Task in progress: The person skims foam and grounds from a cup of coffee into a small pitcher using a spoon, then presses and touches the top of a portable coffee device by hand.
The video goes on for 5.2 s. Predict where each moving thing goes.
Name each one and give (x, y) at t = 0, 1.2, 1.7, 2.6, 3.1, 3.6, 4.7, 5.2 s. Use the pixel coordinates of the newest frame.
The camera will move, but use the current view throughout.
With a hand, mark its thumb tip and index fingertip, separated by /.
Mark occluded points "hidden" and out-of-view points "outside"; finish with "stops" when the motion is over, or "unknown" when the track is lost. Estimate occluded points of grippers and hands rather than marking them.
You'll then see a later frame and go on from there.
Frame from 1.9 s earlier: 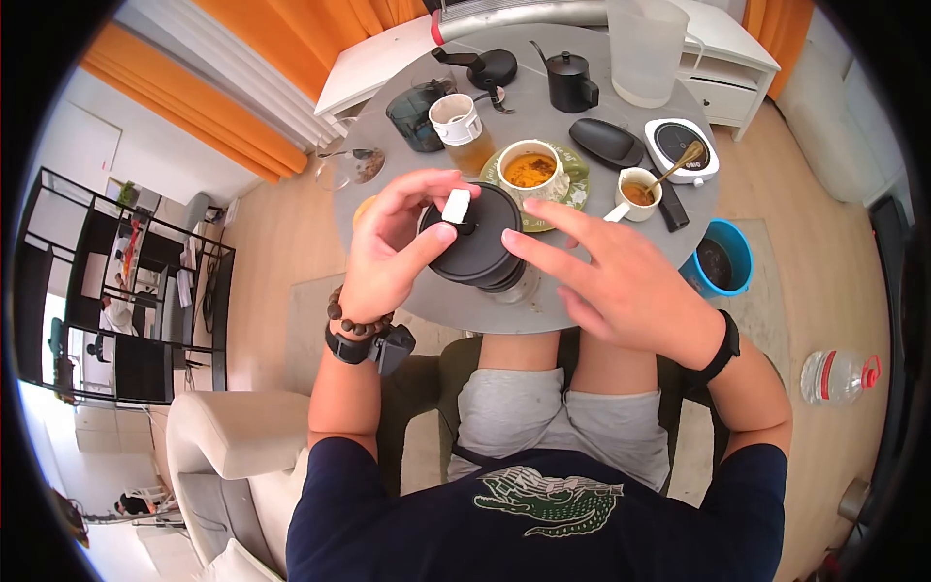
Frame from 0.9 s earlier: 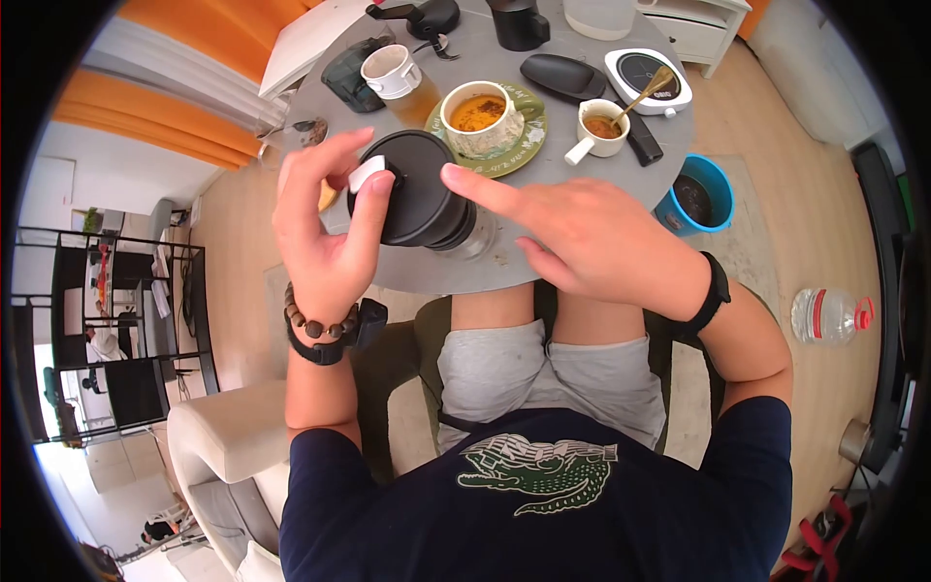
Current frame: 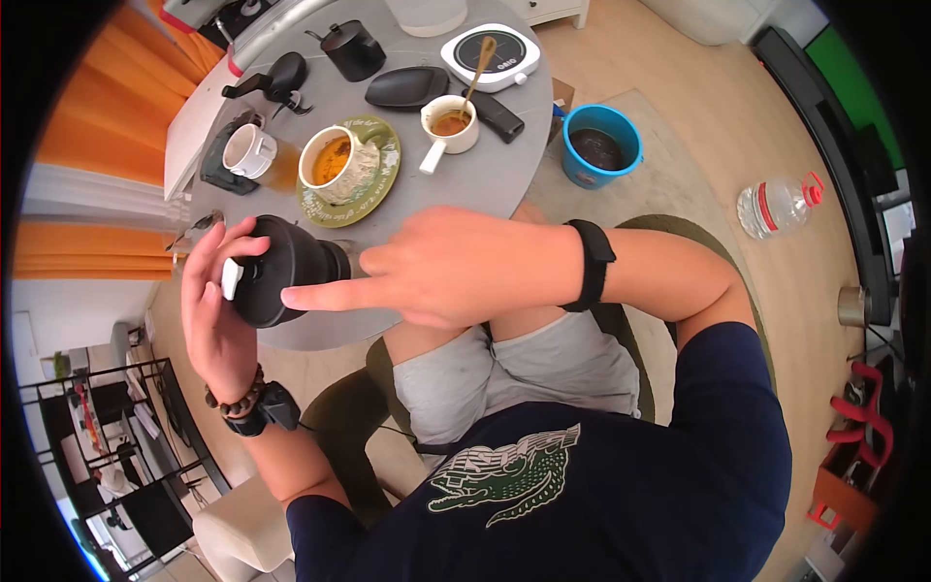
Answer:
white knob of black coffee device: (231, 278) (233, 269) (225, 273) (235, 271) (232, 275) (217, 279) (235, 299) (239, 294)
left hand: (204, 289)/(220, 220) (233, 282)/(215, 260) (227, 272)/(214, 269) (253, 271)/(236, 246) (246, 267)/(225, 254) (226, 271)/(211, 234) (246, 312)/(253, 257) (227, 320)/(240, 242)
right hand: (402, 295)/(297, 302) (398, 292)/(294, 283) (405, 294)/(304, 290) (392, 288)/(293, 272) (397, 298)/(293, 271) (388, 315)/(317, 320) (387, 329)/(318, 336) (399, 315)/(336, 319)

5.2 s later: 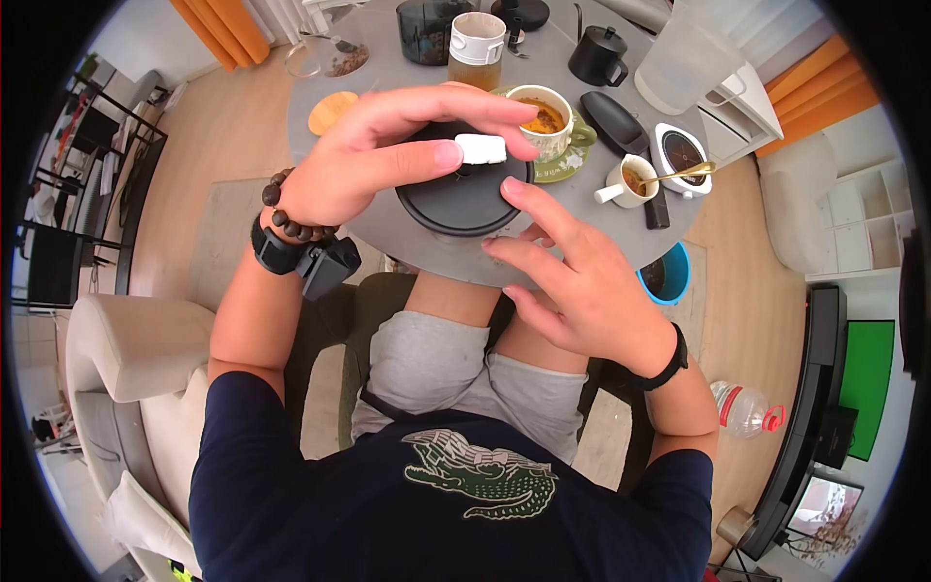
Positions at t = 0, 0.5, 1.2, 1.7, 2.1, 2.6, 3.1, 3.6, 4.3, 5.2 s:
white knob of black coffee device: (480, 148) (482, 141) (477, 148) (476, 139) (471, 140) (471, 124) (471, 133) (483, 139) (454, 107) (458, 103)
left hand: (456, 156)/(520, 114) (464, 165)/(491, 100) (467, 177)/(507, 85) (484, 193)/(464, 102) (476, 168)/(473, 103) (485, 147)/(491, 92) (434, 128)/(495, 110) (480, 165)/(493, 107) (467, 115)/(484, 81) (440, 108)/(491, 74)
right hand: (527, 288)/(494, 249) (528, 290)/(509, 253) (524, 294)/(508, 259) (527, 290)/(507, 258) (533, 285)/(522, 257) (531, 290)/(520, 264) (529, 285)/(523, 260) (530, 293)/(521, 266) (484, 301)/(478, 259) (473, 276)/(484, 253)

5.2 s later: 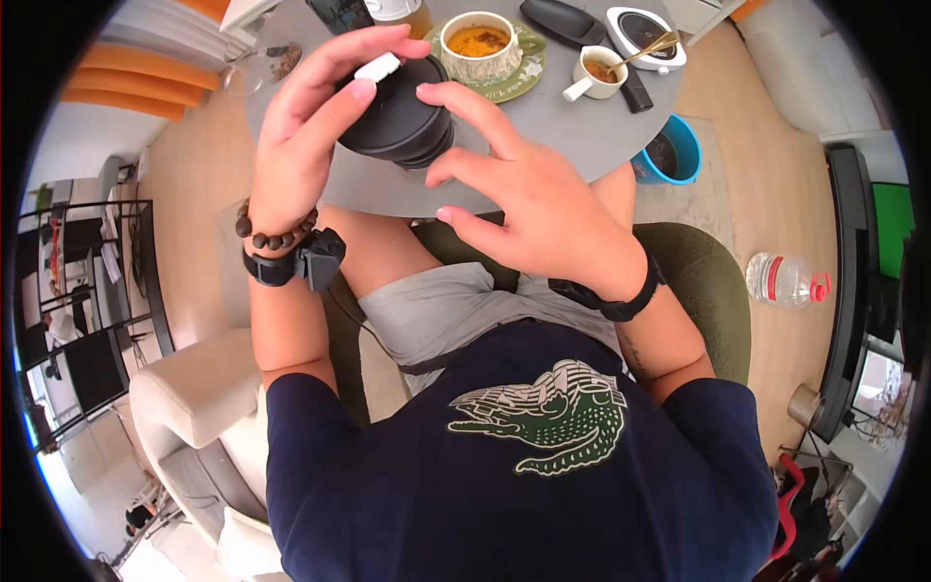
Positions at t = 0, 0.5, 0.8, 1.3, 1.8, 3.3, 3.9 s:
white knob of black coffee device: (377, 68) (376, 66) (378, 65) (375, 70) (357, 81) (381, 103) (381, 99)
left hand: (360, 82)/(397, 29) (354, 96)/(353, 55) (360, 85)/(364, 29) (377, 91)/(379, 31) (366, 108)/(370, 46) (390, 136)/(368, 64) (400, 129)/(362, 86)
right hand: (455, 211)/(455, 188) (457, 205)/(457, 185) (461, 210)/(456, 188) (455, 208)/(462, 193) (456, 212)/(458, 192) (445, 208)/(444, 181) (407, 183)/(442, 168)

